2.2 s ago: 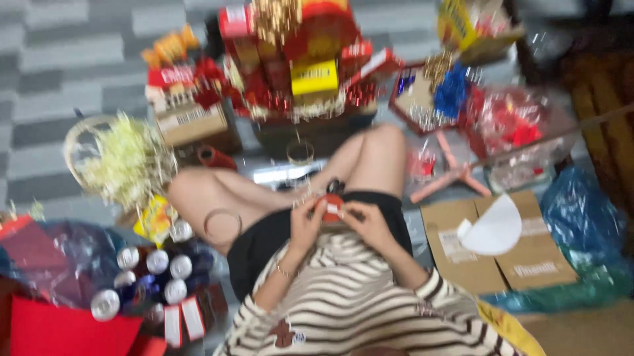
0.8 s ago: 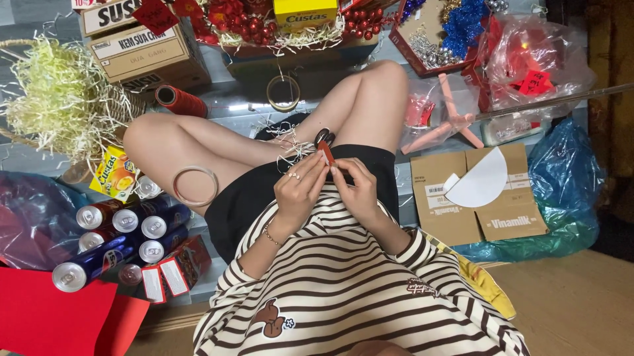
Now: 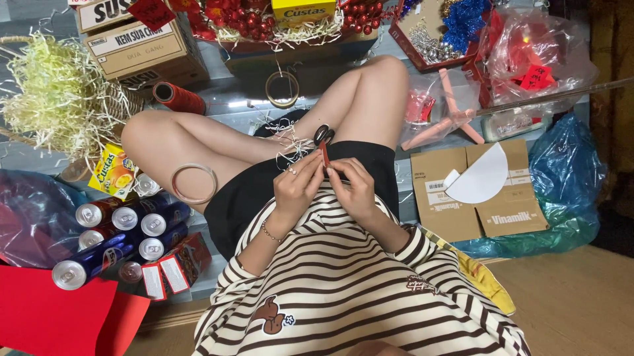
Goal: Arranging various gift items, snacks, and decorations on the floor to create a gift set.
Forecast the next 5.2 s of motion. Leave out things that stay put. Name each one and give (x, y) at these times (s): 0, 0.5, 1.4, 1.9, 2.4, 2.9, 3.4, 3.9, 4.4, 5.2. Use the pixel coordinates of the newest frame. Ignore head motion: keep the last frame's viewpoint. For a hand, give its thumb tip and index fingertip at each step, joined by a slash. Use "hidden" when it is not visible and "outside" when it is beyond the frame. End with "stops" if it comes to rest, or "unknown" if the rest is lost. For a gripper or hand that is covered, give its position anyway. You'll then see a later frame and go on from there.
round red sticker: (325, 154) (329, 153) (328, 153) (321, 159) (337, 152) (334, 158) (325, 156) (330, 158) (339, 161) (343, 186)
left hand: (322, 162)/(323, 157) (325, 164)/(327, 159) (322, 163)/(325, 160) (309, 159)/(311, 159) (282, 150)/(284, 145) (328, 169)/(325, 170) (317, 165)/(316, 165) (324, 169)/(317, 156) (331, 169)/(327, 156) (336, 187)/(344, 173)
right hand: (329, 167)/(328, 165) (333, 166)/(331, 162) (331, 166)/(329, 162) (333, 168)/(332, 165) (348, 161)/(345, 159) (344, 166)/(344, 151) (338, 169)/(339, 162) (340, 169)/(340, 166) (349, 170)/(350, 157) (352, 181)/(347, 167)

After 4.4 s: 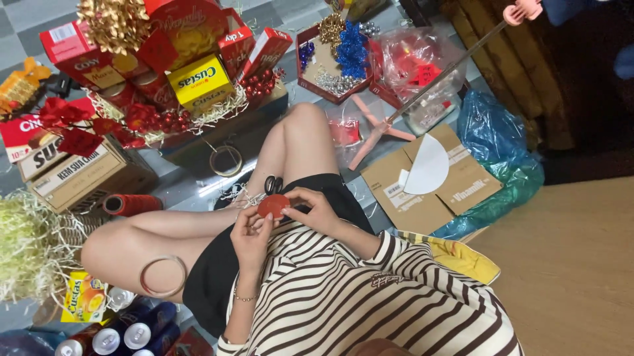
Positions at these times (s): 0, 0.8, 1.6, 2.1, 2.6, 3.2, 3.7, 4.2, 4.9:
round red sticker: (273, 207) (286, 224) hidden hidden hidden (214, 93) stops
left hand: (271, 216)/(263, 206) (280, 230)/(283, 214) (233, 226)/(235, 216) (235, 223)/(235, 213) (236, 222)/(236, 213) (235, 222)/(236, 214) (237, 223)/(236, 215) stops
right hand: (284, 210)/(281, 199) (287, 219)/(279, 209) (249, 114)/(246, 106) unknown

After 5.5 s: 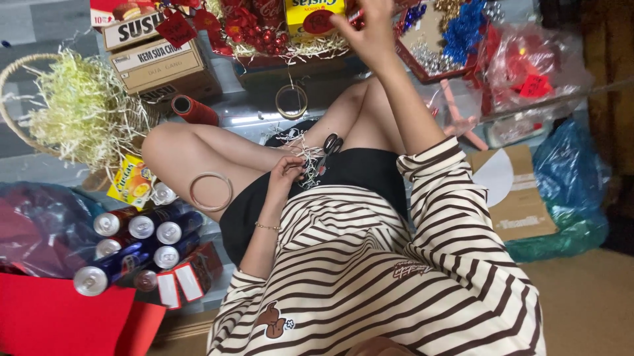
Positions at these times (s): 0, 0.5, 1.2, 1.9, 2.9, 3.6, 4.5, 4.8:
thin white tape roll: (211, 192) (163, 188) (144, 234) stops
left hand: (299, 170)/(300, 161) (211, 161)/(202, 152) (239, 162)/(233, 153) (246, 164)/(240, 154) (255, 161)/(251, 155) (253, 160)/(249, 157) (252, 168)/(247, 164) (252, 170)/(246, 165)
right hand: (339, 18)/outside (373, 142)/(371, 140) (370, 146)/(368, 144) (374, 147)/(372, 144) (395, 152)/(394, 149) (393, 153)/(391, 151) (388, 156)/(386, 153) (385, 156)/(383, 152)

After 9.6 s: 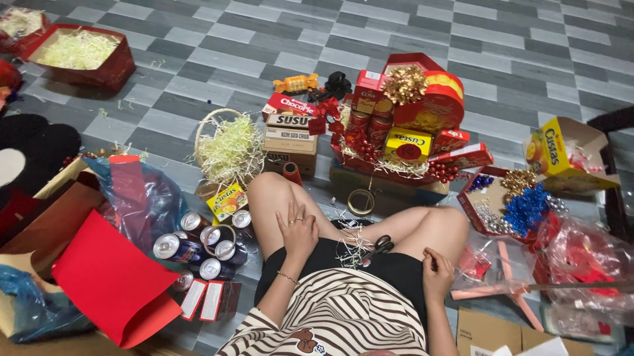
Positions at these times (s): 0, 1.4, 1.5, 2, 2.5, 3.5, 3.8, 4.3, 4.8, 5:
left hand: (315, 223)/(311, 221) (319, 225)/(316, 221) (326, 226)/(325, 220) (356, 240)/(352, 234) (355, 238)/(352, 233) (354, 238)/(352, 234) (354, 238)/(353, 234) (353, 236)/(351, 232) (343, 203)/(346, 198) (322, 166)/(323, 152)
right hand: (429, 258)/(428, 251) (418, 255)/(419, 249) (406, 247)/(406, 241) (407, 216)/(408, 206) (403, 197)/(406, 189) (408, 147)/(426, 119) (417, 151)/(437, 130) (437, 216)/(440, 210) (434, 211)/(440, 200) (433, 199)/(450, 181)

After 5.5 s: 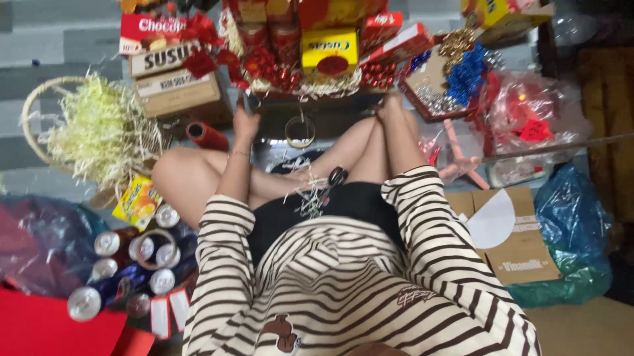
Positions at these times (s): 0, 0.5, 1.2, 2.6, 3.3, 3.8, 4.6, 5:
red gift basket filled with snacks: (312, 44) (308, 1) outside outside outside outside outside hidden
brown and blue cardboard box: (317, 105) (319, 99) (321, 76) (327, 9) (326, 14) (331, 15) stops
SUSU cardboard box: (176, 84) (176, 84) (176, 84) (176, 84) (176, 84) (176, 84) (179, 118) (255, 107)
left hand: (264, 111)/(243, 96) (266, 101)/(257, 101) (270, 80)/(261, 75) (278, 15)/(269, 3) (278, 9)/(272, 1) (274, 29)/(269, 9) (143, 121)/(139, 129) (225, 114)/(213, 114)
right hand: (395, 100)/(389, 105) (396, 51)/(386, 48) (404, 37)/(398, 41) (386, 3)/(388, 4) (386, 6)/(389, 11) (338, 72)/(342, 58) (200, 127)/(213, 110) (278, 123)/(288, 104)

